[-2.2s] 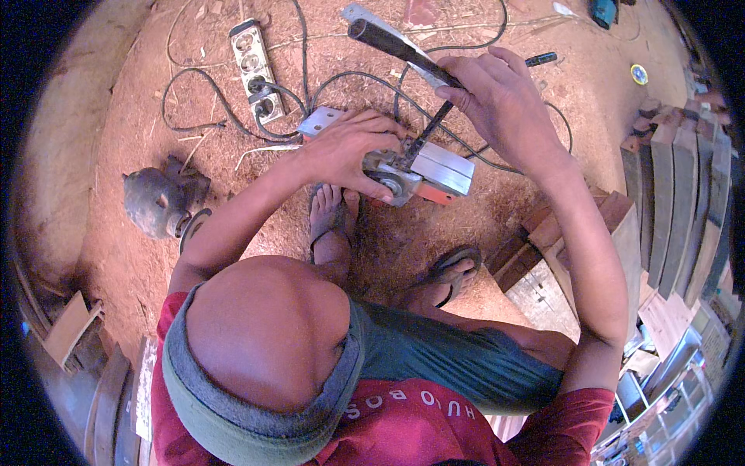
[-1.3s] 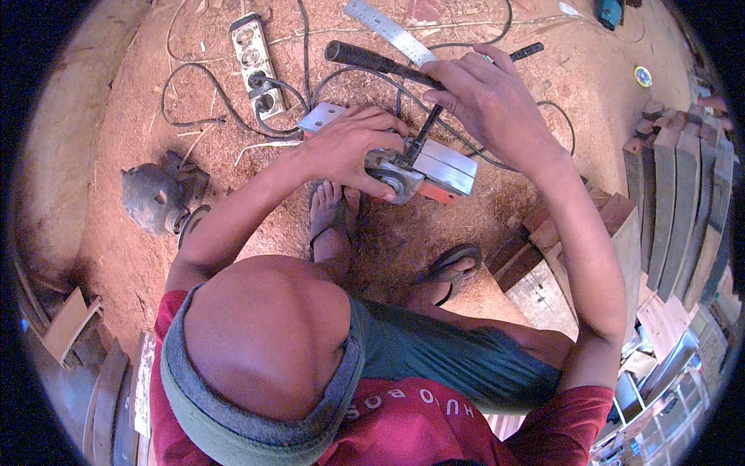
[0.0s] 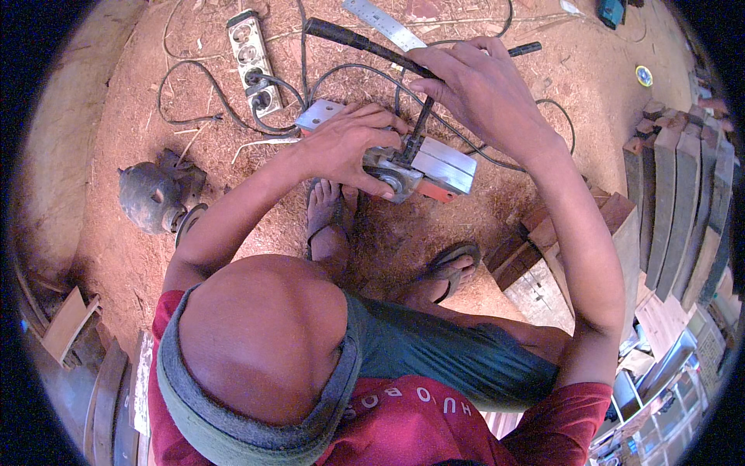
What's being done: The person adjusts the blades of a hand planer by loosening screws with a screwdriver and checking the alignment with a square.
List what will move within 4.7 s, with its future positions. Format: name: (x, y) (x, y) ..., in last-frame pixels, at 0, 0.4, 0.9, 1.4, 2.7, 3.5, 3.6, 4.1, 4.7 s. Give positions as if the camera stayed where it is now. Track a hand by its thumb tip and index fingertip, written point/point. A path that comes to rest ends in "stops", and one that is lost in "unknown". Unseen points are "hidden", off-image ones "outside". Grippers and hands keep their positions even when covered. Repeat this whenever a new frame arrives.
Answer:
black T-handle socket wrench: (434, 89) (434, 89) (440, 78) (446, 75) (442, 74) (447, 74) (447, 74) (445, 75) (451, 65)
right hand: (420, 85)/(414, 55) (420, 82)/(414, 57) (425, 73)/(426, 51) (434, 66)/(432, 45) (433, 70)/(429, 46) (431, 66)/(437, 49) (430, 65)/(437, 47) (425, 60)/(438, 51) (432, 50)/(448, 40)

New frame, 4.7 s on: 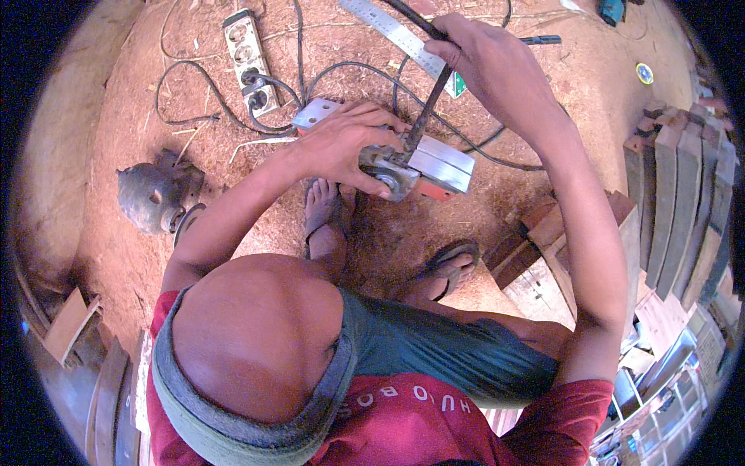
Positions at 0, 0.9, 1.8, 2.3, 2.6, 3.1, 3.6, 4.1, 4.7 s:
black T-handle socket wrench: (451, 63) (428, 84) (435, 77) (444, 73) (442, 73) (442, 73) (438, 71) (442, 71) (441, 76)
right hand: (431, 47)/(447, 37) (412, 81)/(415, 59) (416, 68)/(424, 49) (429, 62)/(432, 45) (426, 66)/(429, 44) (428, 67)/(428, 45) (431, 67)/(432, 47) (429, 65)/(429, 39) (438, 73)/(435, 48)

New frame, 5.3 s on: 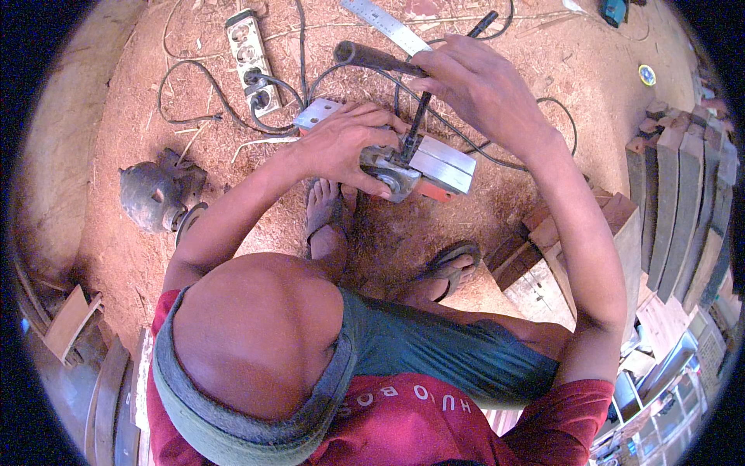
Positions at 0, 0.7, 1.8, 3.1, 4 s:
black T-handle socket wrench: (430, 86) (432, 83) (439, 72) (444, 71) (430, 82)
left hand: (380, 192)/(394, 148) (380, 191)/(396, 147) (380, 195)/(402, 123) (381, 193)/(403, 125) (377, 191)/(396, 124)
right hand: (425, 88)/(419, 61) (411, 74)/(419, 50) (424, 63)/(429, 45) (425, 58)/(434, 46) (418, 78)/(411, 48)

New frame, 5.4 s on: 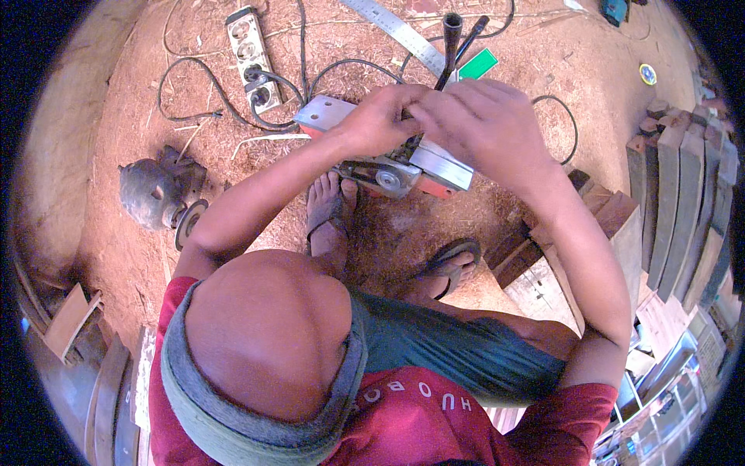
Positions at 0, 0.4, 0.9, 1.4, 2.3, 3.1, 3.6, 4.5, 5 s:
black T-handle socket wrench: (446, 73) (440, 72) (438, 74) (444, 73) (435, 86) stops
left hand: (426, 128)/(427, 108) (433, 127)/(439, 112) (382, 178)/(393, 118) stops
right hand: (430, 121)/(433, 102) (441, 71)/(444, 50) (431, 70)/(439, 56) (436, 71)/(444, 53) (431, 89)/(430, 63) (413, 67)/(438, 66) (406, 59)/(441, 67) (423, 69)/(427, 54) (428, 75)/(432, 57)

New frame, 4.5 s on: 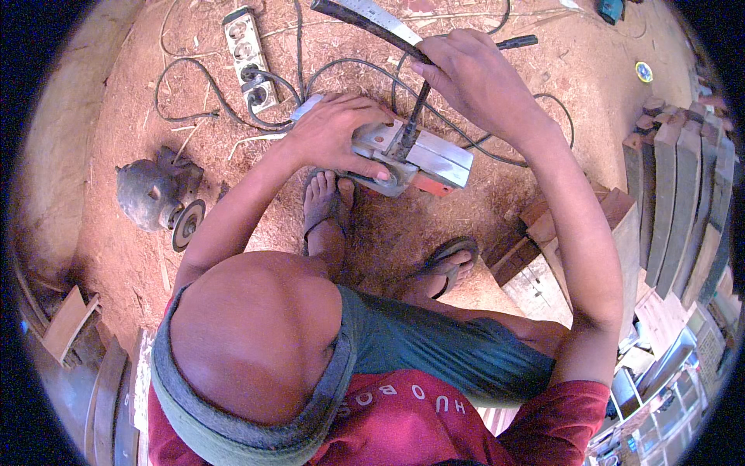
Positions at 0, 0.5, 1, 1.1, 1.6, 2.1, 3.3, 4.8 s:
black T-handle socket wrench: (430, 77) (432, 79) (436, 72) (437, 72) (432, 70) (448, 58) (444, 69) (431, 82)
right hand: (419, 67)/(423, 52) (424, 73)/(428, 55) (425, 68)/(430, 54) (424, 67)/(429, 54) (411, 58)/(431, 58) (441, 50)/(452, 39) (426, 59)/(444, 55) (419, 81)/(425, 59)

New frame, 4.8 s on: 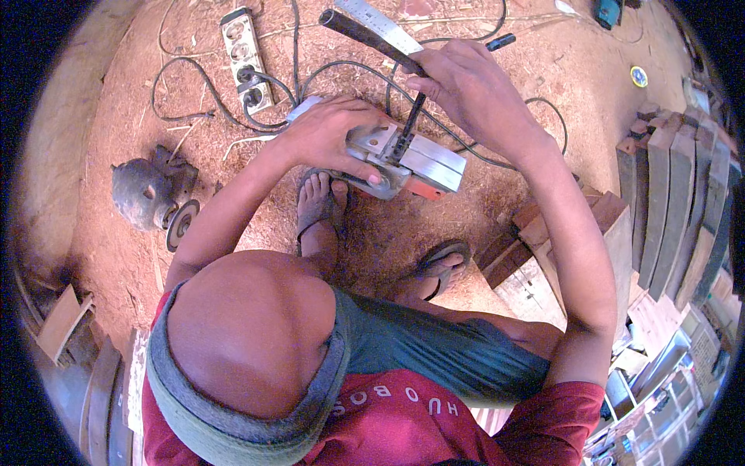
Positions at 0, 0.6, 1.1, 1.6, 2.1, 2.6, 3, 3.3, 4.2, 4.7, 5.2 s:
black T-handle socket wrench: (425, 86) (427, 85) (430, 85) (420, 82) (416, 87) (442, 71) (437, 83) (433, 87) (439, 89) stops
right hand: (413, 85)/(419, 63) (421, 83)/(421, 67) (421, 82)/(422, 75) (398, 72)/(400, 68) (392, 62)/(403, 63) (431, 69)/(438, 53) (427, 81)/(432, 60) (424, 84)/(430, 64) (414, 59)/(434, 71) (427, 72)/(444, 75) (430, 71)/(440, 56)

